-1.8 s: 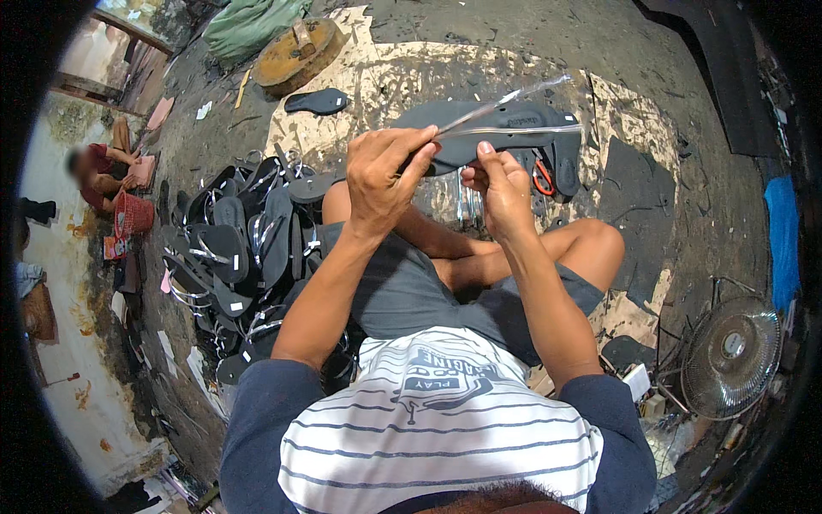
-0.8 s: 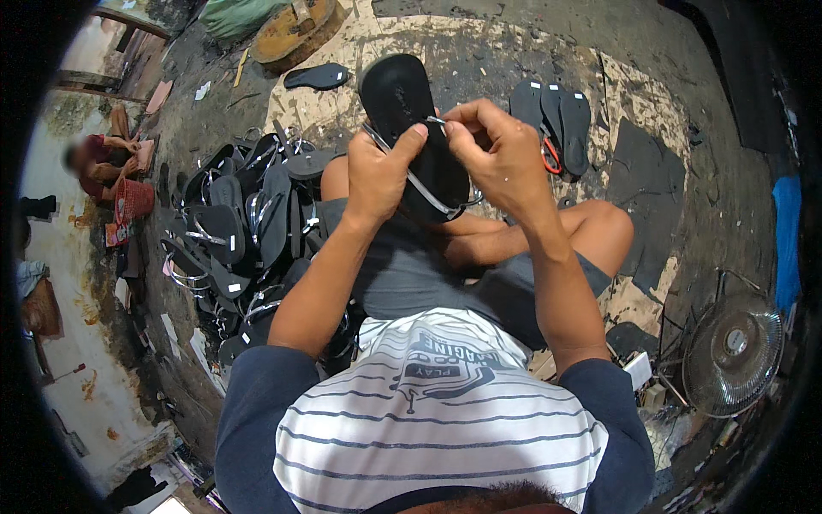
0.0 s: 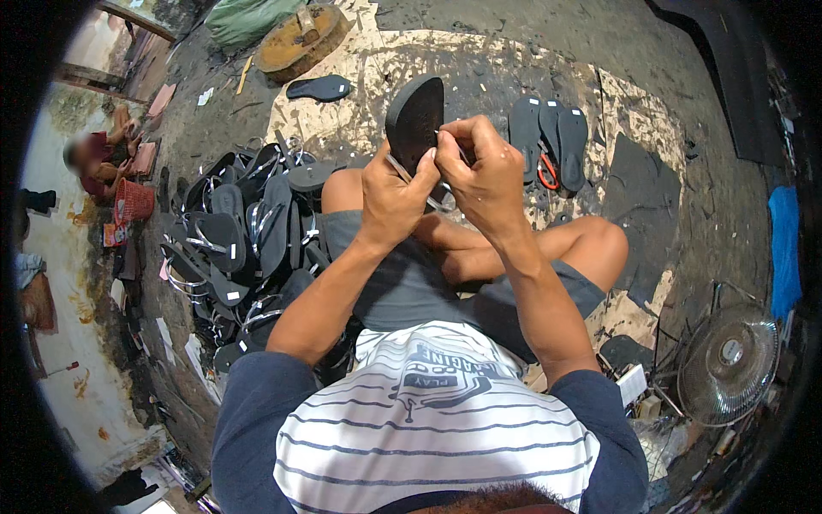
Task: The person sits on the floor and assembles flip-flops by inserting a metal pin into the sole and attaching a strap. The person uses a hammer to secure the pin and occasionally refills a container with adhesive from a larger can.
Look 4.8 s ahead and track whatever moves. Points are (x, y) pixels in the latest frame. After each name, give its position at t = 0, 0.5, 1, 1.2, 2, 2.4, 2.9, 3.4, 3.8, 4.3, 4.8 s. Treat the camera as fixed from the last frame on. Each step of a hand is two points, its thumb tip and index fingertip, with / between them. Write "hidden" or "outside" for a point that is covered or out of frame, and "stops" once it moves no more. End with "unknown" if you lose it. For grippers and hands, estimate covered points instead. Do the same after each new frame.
black flip-flop sole: (417, 135) (419, 135) (442, 148) (446, 154) (413, 123) (415, 164) (226, 175) hidden hidden hidden hidden
shiny clear flip-flop strap: (439, 203) (437, 201) (460, 182) (463, 166) (438, 128) (451, 142) (226, 132) hidden hidden hidden hidden
black flip-flop sole: (573, 146) (573, 146) (573, 146) (573, 146) (573, 146) (573, 146) (573, 146) (388, 140) (372, 239) (385, 250) (385, 250)
shiny clear flip-flop strap: hidden hidden hidden hidden hidden hidden (481, 160) (481, 160) (468, 160) (458, 143) (453, 128)
left hand: (434, 155)/(429, 142) (433, 152)/(430, 137) (445, 168)/(436, 115) (438, 164)/(445, 136) (394, 137)/(395, 119) (367, 188)/(362, 167) (190, 217)/(191, 201) (340, 150)/(337, 141) (345, 215)/(334, 187) (455, 107)/(454, 90) (426, 116)/(428, 95)
right hand: (444, 139)/(453, 135) (443, 146)/(452, 141) (448, 147)/(452, 145) (449, 157)/(459, 154) (465, 146)/(479, 121) (491, 129)/(482, 118) (517, 119)/(528, 110) (418, 177)/(409, 140) (470, 159)/(483, 156) (458, 152)/(461, 144) (477, 129)/(472, 115)

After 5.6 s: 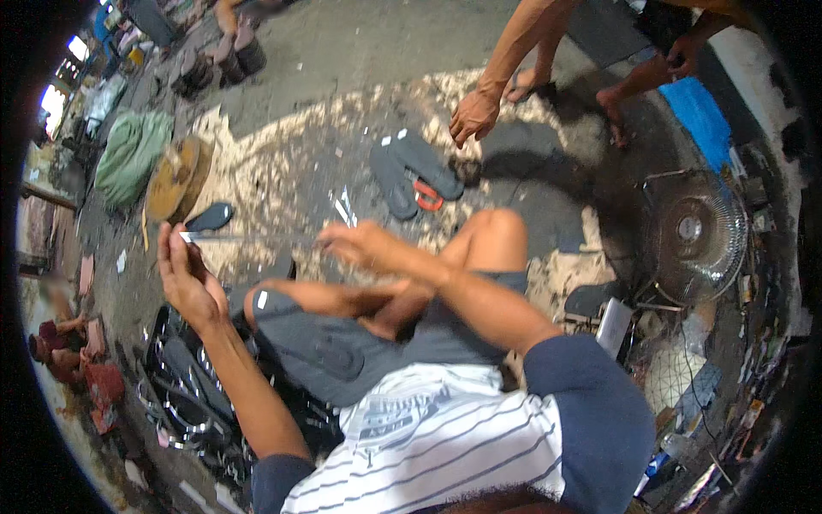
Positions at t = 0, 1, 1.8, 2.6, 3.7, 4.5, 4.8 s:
black flip-flop sole: (308, 339) (318, 347) (265, 277) (277, 261) (285, 259) (288, 222) (217, 292)
shiny clear flip-flop strap: (250, 239) (403, 320) (296, 257) (308, 232) (288, 237) (292, 182) (195, 308)
left hand: (173, 238)/(167, 222) (302, 330)/(283, 307) (279, 270)/(268, 254) (291, 258)/(267, 224) (269, 250)/(273, 238) (289, 258)/(281, 230) (219, 314)/(220, 305)
right hand: (329, 253)/(320, 240) (466, 460)/(453, 448) (298, 268)/(299, 254) (296, 238)/(305, 227) (288, 245)/(291, 232) (311, 210)/(309, 214) (271, 211)/(275, 221)

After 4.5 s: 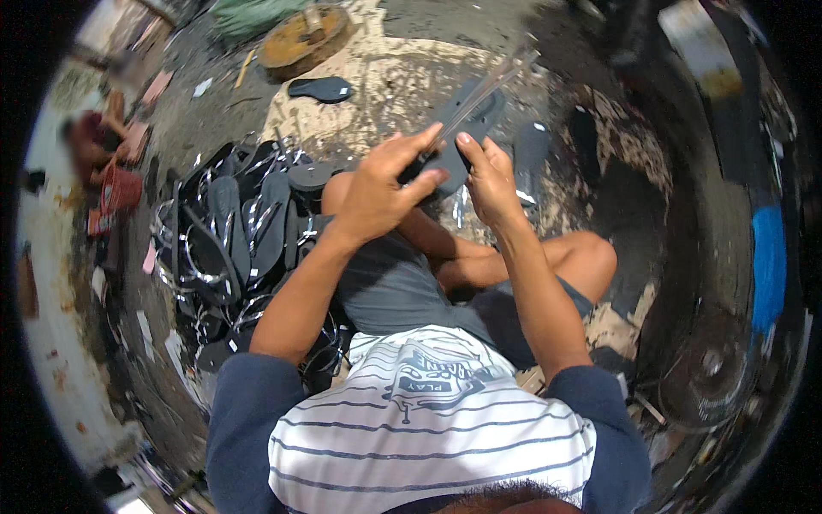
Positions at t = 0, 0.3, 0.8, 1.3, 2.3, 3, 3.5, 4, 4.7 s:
black flip-flop sole: (456, 132) (330, 157) (330, 200) (369, 172) (417, 192) (489, 174) (466, 191) (418, 225) (344, 178)
shiny clear flip-flop strap: (473, 100) (283, 156) (272, 226) (309, 162) (374, 137) (449, 189) (429, 204) (428, 230) (409, 184)
black flip-flop sole: (320, 89) (320, 89) (312, 88) (519, 11) (690, 240) (642, 280) stops
left hand: (431, 164)/(440, 135) (307, 174)/(310, 167) (312, 231)/(316, 226) (343, 197)/(349, 192) (377, 195)/(378, 178) (458, 182)/(462, 176) (424, 190)/(425, 179) (388, 176)/(414, 170) (321, 147)/(327, 126)
right hand: (467, 136)/(457, 137) (402, 113)/(398, 124) (342, 107)/(338, 88) (535, 54)/(537, 50) (674, 267)/(676, 271) (515, 187)/(478, 182) (480, 203)/(462, 198) (446, 237)/(430, 236) (472, 214)/(486, 204)

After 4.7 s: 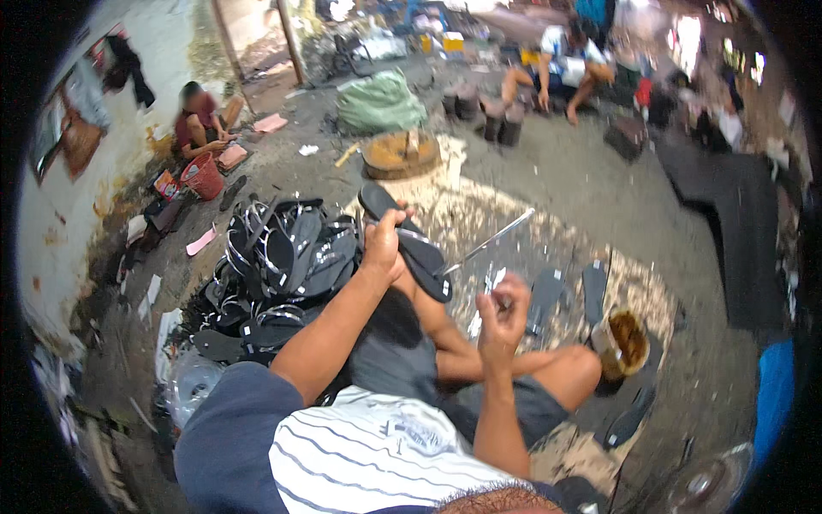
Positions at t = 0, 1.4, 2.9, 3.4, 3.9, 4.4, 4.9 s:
black flip-flop sole: (408, 244) (462, 251) (462, 243) (465, 258) (273, 227) hidden hidden
shiny clear flip-flop strap: (450, 266) (461, 280) (475, 260) (480, 272) (272, 218) hidden hidden
black flip-flop sole: (545, 299) (545, 299) (545, 299) (545, 299) (541, 292) (451, 249) (411, 314)
shiny clear flip-flop strap: (516, 299) (516, 299) (516, 299) (516, 299) (516, 299) (516, 299) (496, 291)
left hand: (404, 216)/(412, 207) (467, 251)/(467, 245) (459, 242)/(463, 230) (425, 233)/(432, 226) (266, 243)/(250, 227) (424, 248)/(416, 229) (390, 279)/(394, 256)
right hand: (486, 293)/(498, 289) (478, 253)/(484, 253) (494, 266)/(499, 255) (493, 298)/(495, 297) (523, 311)/(547, 295) (457, 293)/(468, 258) (499, 306)/(504, 301)

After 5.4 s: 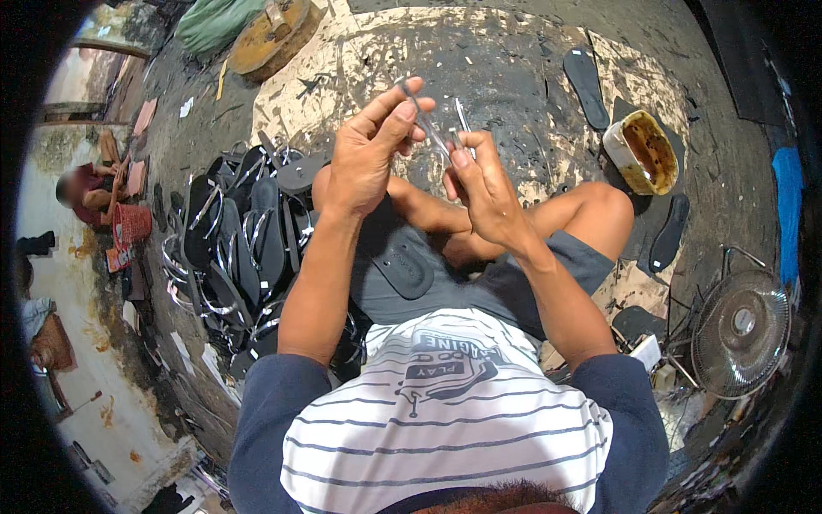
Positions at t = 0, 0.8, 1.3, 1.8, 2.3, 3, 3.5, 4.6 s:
black flip-flop sole: (392, 251) (392, 251) (392, 251) (392, 251) (392, 251) (392, 251) (416, 239) (421, 141)
shiny clear flip-flop strap: (430, 128) (459, 170) (477, 167) (466, 188) (466, 176) (450, 197) (590, 470) (447, 167)
left hand: (404, 109)/(412, 91) (399, 155)/(400, 136) (395, 156)/(390, 133) (366, 158)/(364, 143) (369, 156)/(372, 146) (355, 165)/(348, 150) (403, 214)/(383, 172) (430, 149)/(422, 122)
right hand: (459, 150)/(444, 149) (456, 162)/(452, 145) (429, 180)/(424, 164) (410, 188)/(408, 176) (416, 186)/(414, 173) (402, 188)/(410, 181) (632, 418)/(615, 406) (450, 158)/(467, 150)

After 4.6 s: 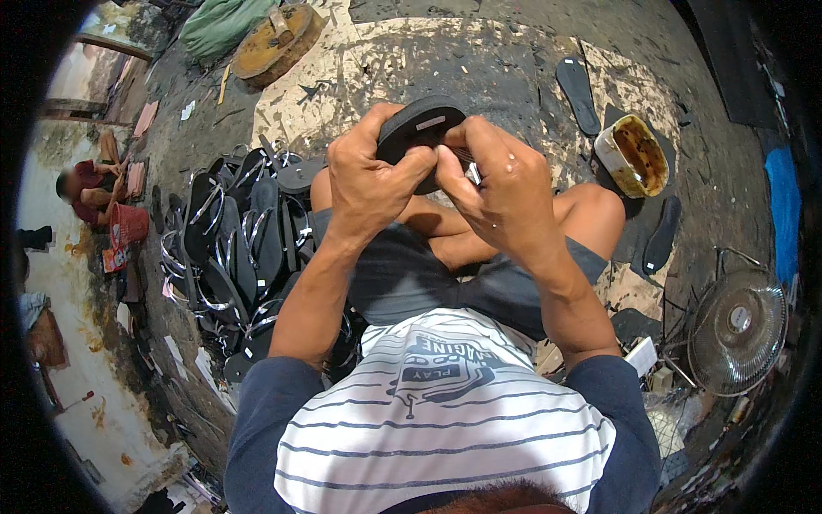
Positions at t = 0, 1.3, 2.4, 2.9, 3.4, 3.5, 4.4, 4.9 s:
black flip-flop sole: (419, 135) (398, 114) (399, 152) (399, 154) (406, 150) (406, 150) (436, 160) (433, 147)
shiny clear flip-flop strap: (443, 152) (422, 70) (442, 237) (443, 218) (436, 218) (433, 215) (457, 153) (442, 161)
left hand: (427, 143)/(420, 118) (380, 122)/(382, 109) (369, 109)/(398, 105) (401, 133)/(399, 121) (425, 151)/(425, 143) (426, 152)/(426, 144) (436, 170)/(435, 134) (428, 162)/(423, 127)
right hand: (446, 150)/(462, 143) (455, 142)/(452, 152) (447, 155)/(441, 143) (470, 112)/(476, 102) (441, 136)/(447, 128) (441, 135)/(450, 128) (449, 143)/(452, 140) (438, 160)/(449, 157)

